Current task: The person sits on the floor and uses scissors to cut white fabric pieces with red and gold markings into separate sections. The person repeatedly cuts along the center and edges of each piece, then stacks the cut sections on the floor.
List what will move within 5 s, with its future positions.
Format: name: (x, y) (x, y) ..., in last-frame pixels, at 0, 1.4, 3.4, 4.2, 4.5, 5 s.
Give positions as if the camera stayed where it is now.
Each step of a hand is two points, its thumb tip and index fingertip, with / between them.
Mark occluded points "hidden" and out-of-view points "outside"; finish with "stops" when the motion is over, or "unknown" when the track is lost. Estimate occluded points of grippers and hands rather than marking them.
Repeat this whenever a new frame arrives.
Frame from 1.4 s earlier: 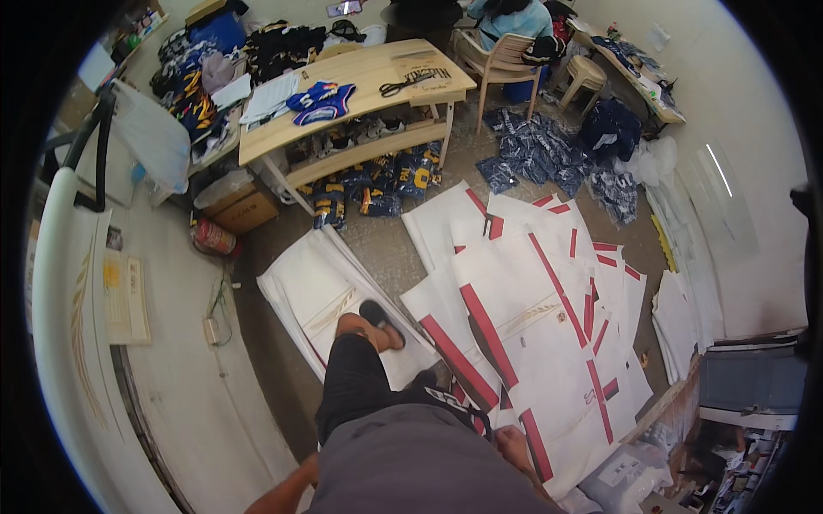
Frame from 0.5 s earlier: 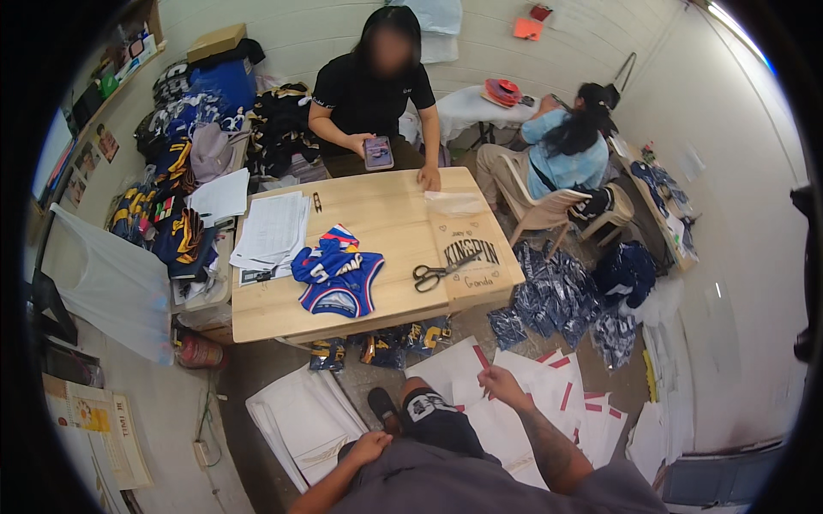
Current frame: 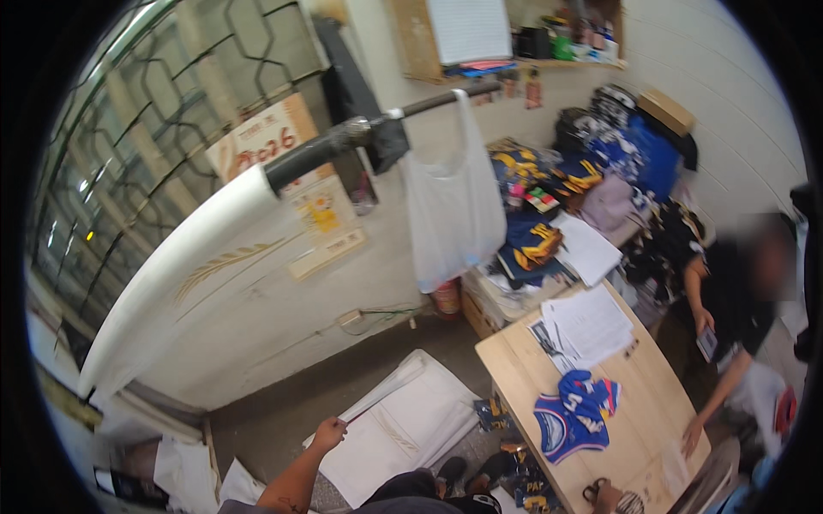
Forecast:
black-handled scissors: (598, 492) (395, 417) (267, 504) outside outside (286, 496)
white and red printed sheet 22: outside outside outside outside outside (320, 481)
left hand: (344, 427)/(344, 431) outside (244, 438)/(248, 437) (309, 483)/(330, 494) (310, 485)/(329, 497) (291, 478)/(308, 487)
right hand: (605, 478)/(600, 483) (395, 420)/(409, 421) (270, 498)/(270, 504) outside outside (280, 496)/(283, 500)

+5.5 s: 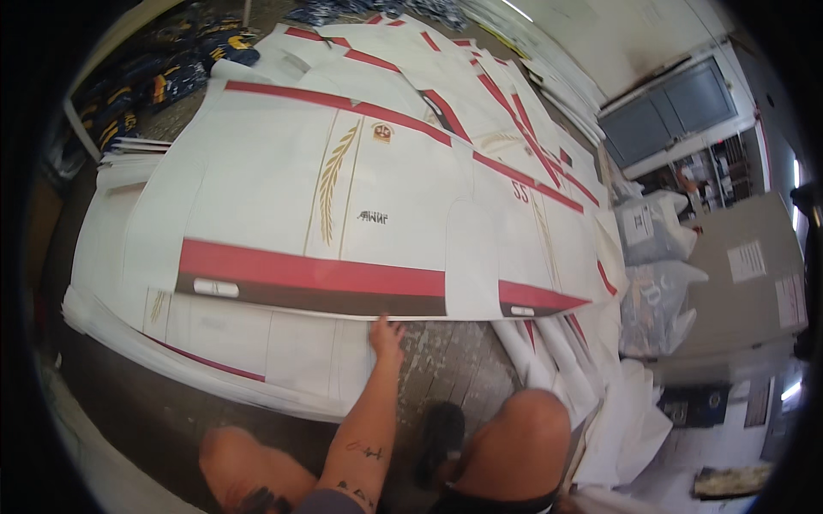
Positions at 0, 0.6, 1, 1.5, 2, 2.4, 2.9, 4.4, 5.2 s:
black-handled scissors: (467, 316) (440, 365) (438, 363) (446, 280) (449, 311) (443, 300) (369, 265) (388, 294) (520, 228)
white and red printed sheet 22: (379, 212) (420, 219) (459, 240) (437, 267) (330, 260) (330, 261) (198, 251) hidden hidden
cut printed panel numbered 22: hidden hidden hidden hidden (548, 292) (548, 292) (477, 268) (270, 294) (425, 256)
white and red printed sheet 23, medium: hidden hidden hidden hidden (522, 165) (522, 165) (522, 165) (522, 165) (553, 208)
left hand: (383, 312)/(386, 311) (419, 291)/(415, 299) (423, 333)/(418, 335) (413, 386)/(405, 388) (392, 395)/(400, 409) (400, 355)/(390, 352) (350, 342)/(342, 327) (183, 366)/(157, 373) (417, 374)/(418, 350)
right hand: (518, 437)/(516, 435) (448, 412)/(438, 414) (446, 412)/(434, 416) (447, 300)/(431, 308) (445, 337)/(463, 324) (461, 315)/(464, 310) (386, 316)/(383, 307) (400, 333)/(399, 321) (528, 243)/(528, 238)

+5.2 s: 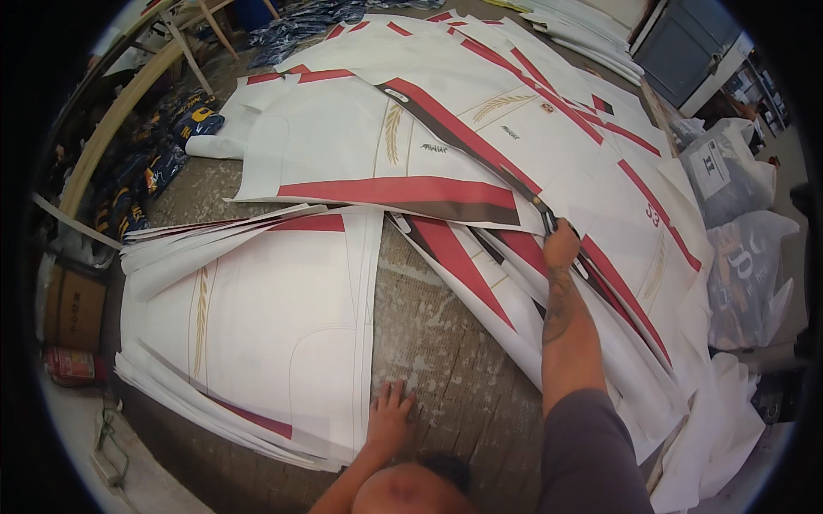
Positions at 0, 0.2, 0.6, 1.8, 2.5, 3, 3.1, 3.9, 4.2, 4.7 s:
black-handled scissors: (543, 212) (550, 210) (520, 396) (426, 400) (420, 388) (412, 257) (414, 227) (352, 289) (353, 294) (515, 238)
white and red printed sheet 23, medium: (579, 173) (582, 173) (499, 255) (373, 257) (368, 259) (329, 328) (263, 337) (222, 344) stops
cut printed panel numbered 23, medium: hidden hidden hidden hidden hidden hidden (549, 320) (465, 351) (369, 332) (325, 289)
left hand: (411, 421)/(411, 394) (415, 420)/(412, 393) (386, 321)/(345, 304) (401, 360)/(411, 333) (398, 361)/(405, 350) (393, 452)/(396, 448) (386, 458)/(389, 455) (424, 433)/(396, 406) (345, 388)/(338, 383) (272, 363)/(269, 360)
right hand: (559, 231)/(558, 224) (566, 234)/(565, 227) (531, 409)/(535, 405) (425, 432)/(423, 434) (423, 411)/(412, 417) (413, 267)/(400, 282) (410, 258)/(407, 266) (334, 360)/(333, 349) (352, 356)/(356, 344) (489, 271)/(496, 274)

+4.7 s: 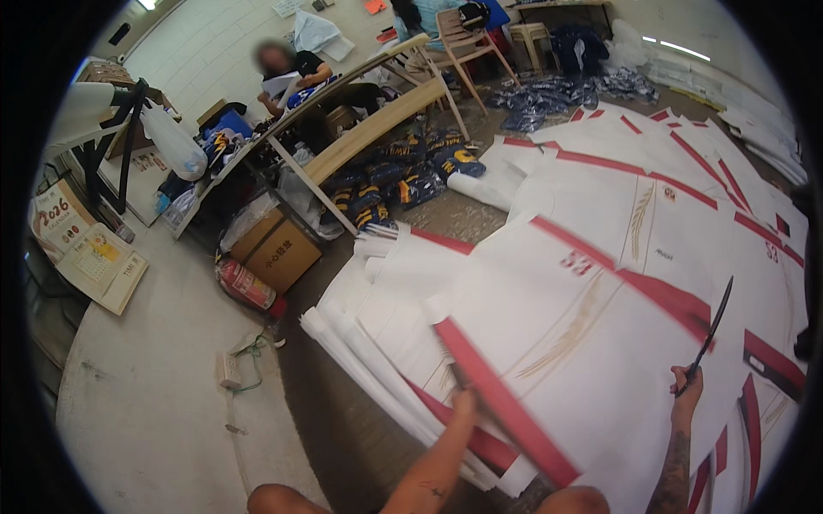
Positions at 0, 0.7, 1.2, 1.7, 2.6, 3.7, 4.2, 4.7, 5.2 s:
black-handled scissors: (705, 344) (640, 291) (645, 267) (627, 476) (617, 460) (663, 342) (624, 442) (576, 353) (612, 453)
cut printed panel numbered 23, medium: (566, 341) (496, 368) (489, 358) (403, 400) (403, 400) (403, 400) (403, 400) hidden hidden
white and red printed sheet 23: (669, 225) (669, 247) (641, 235) (624, 323) (590, 340) (505, 349) (482, 347) (471, 342) (471, 342)
cut printed panel numbered 23: hidden hidden hidden hidden hidden (713, 407) (713, 407) (653, 361) (554, 325)
left hand: (474, 384)/(469, 382) (380, 411)/(383, 409) (384, 374)/(367, 355) (577, 414)/(582, 413) (608, 436)/(605, 438) (558, 507)/outside (449, 398)/(450, 392) (533, 460)/(532, 430) (444, 374)/(437, 376)
right hand: (680, 368)/(683, 372) (659, 316)/(662, 306) (658, 320)/(662, 312) (597, 510)/outside (602, 500)/(586, 508) (645, 371)/(651, 365) (639, 468)/(649, 458) (566, 395)/(564, 395) (598, 489)/(605, 488)

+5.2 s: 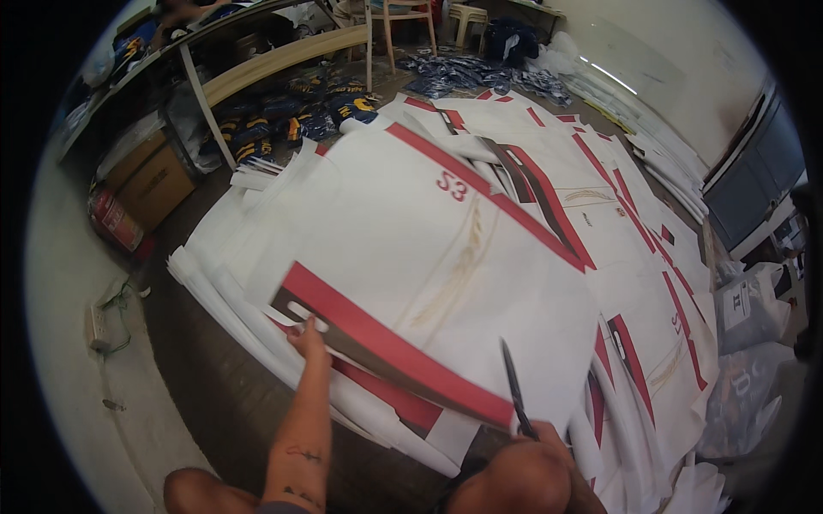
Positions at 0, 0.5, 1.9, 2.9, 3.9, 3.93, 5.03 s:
black-handled scissors: (517, 398) hidden hidden (574, 426) stops
cut printed panel numbered 23: (444, 276) (393, 290) (359, 311) (340, 306) (344, 297) stops
stack of cut white panels: (270, 334) (270, 334) (340, 324) (335, 319) (341, 301) (340, 301) (334, 301)
left hand: (326, 324)/(317, 327) (273, 333)/(269, 336) (254, 359)/(246, 361) (258, 366)/(260, 367) (286, 355)/(280, 357) (285, 353)/(280, 354) (251, 369)/(224, 376)
right hand: (505, 436)/(510, 436) (535, 493)/(539, 493) (477, 381)/(491, 375) (453, 366)/(471, 352) (463, 342)/(473, 325) (462, 340)/(469, 324) (432, 387)/(423, 374)

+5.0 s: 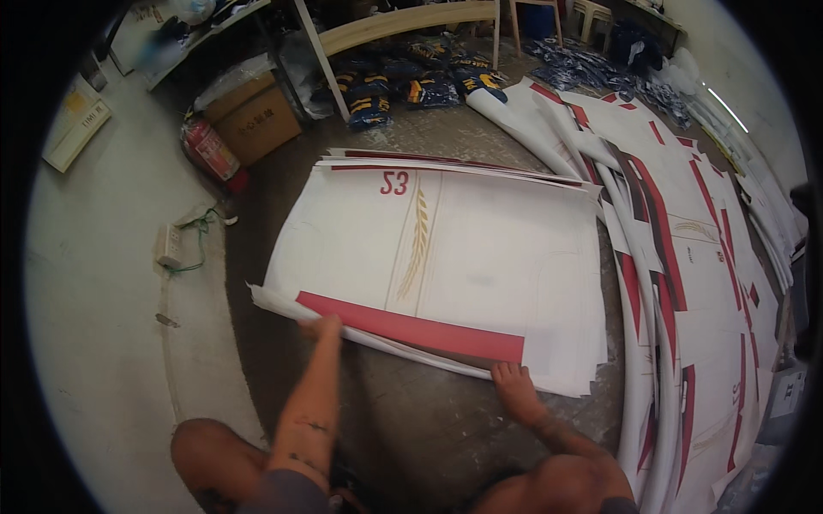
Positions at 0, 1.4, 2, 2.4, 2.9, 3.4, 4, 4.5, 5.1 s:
cut printed panel numbered 23: (444, 263) (473, 262) hidden hidden hidden hidden hidden hidden hidden
stack of cut white panels: (437, 272) (470, 268) (524, 210) (541, 222) (451, 224) (433, 238) (430, 266) (415, 263) (411, 246)
left hand: (326, 317)/(295, 318) (438, 339)/(448, 325) (438, 242)/(439, 219) (532, 71)/(527, 51) (318, 46)/(323, 51) (326, 261)/(331, 276) (338, 329)/(348, 325) (321, 341)/(339, 347) (312, 336)/(335, 336)
right hand: (504, 383)/(500, 368) (499, 360)/(497, 356) (551, 370)/(550, 366) (473, 401)/(457, 378) (626, 340)/(589, 306) (443, 342)/(419, 337) (556, 269)/(541, 261) (548, 206)/(550, 197) (586, 163)/(583, 152)

